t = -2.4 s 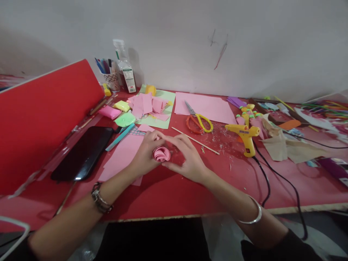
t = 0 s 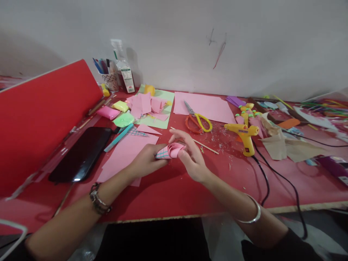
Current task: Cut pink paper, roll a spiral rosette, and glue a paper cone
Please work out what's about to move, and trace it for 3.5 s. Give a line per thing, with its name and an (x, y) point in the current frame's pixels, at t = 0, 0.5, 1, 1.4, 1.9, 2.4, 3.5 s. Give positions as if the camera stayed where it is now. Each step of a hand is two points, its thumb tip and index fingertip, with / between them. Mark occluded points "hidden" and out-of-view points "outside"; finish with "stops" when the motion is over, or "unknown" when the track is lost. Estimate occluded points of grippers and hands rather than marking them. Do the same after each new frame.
pink paper cone with spiral rosette: (170, 152) (168, 157) (168, 159) (167, 156) (168, 147) (170, 143) (178, 133)
left hand: (167, 159)/(163, 162) (173, 162)/(172, 158) (169, 158)/(178, 151) (171, 163)/(168, 164) (172, 158)/(170, 162) (174, 162)/(171, 169) (172, 153)/(169, 165)
right hand: (178, 150)/(168, 135) (161, 165)/(160, 154) (161, 165)/(155, 151) (160, 166)/(159, 152) (163, 157)/(165, 149) (165, 151)/(162, 152) (167, 147)/(161, 147)

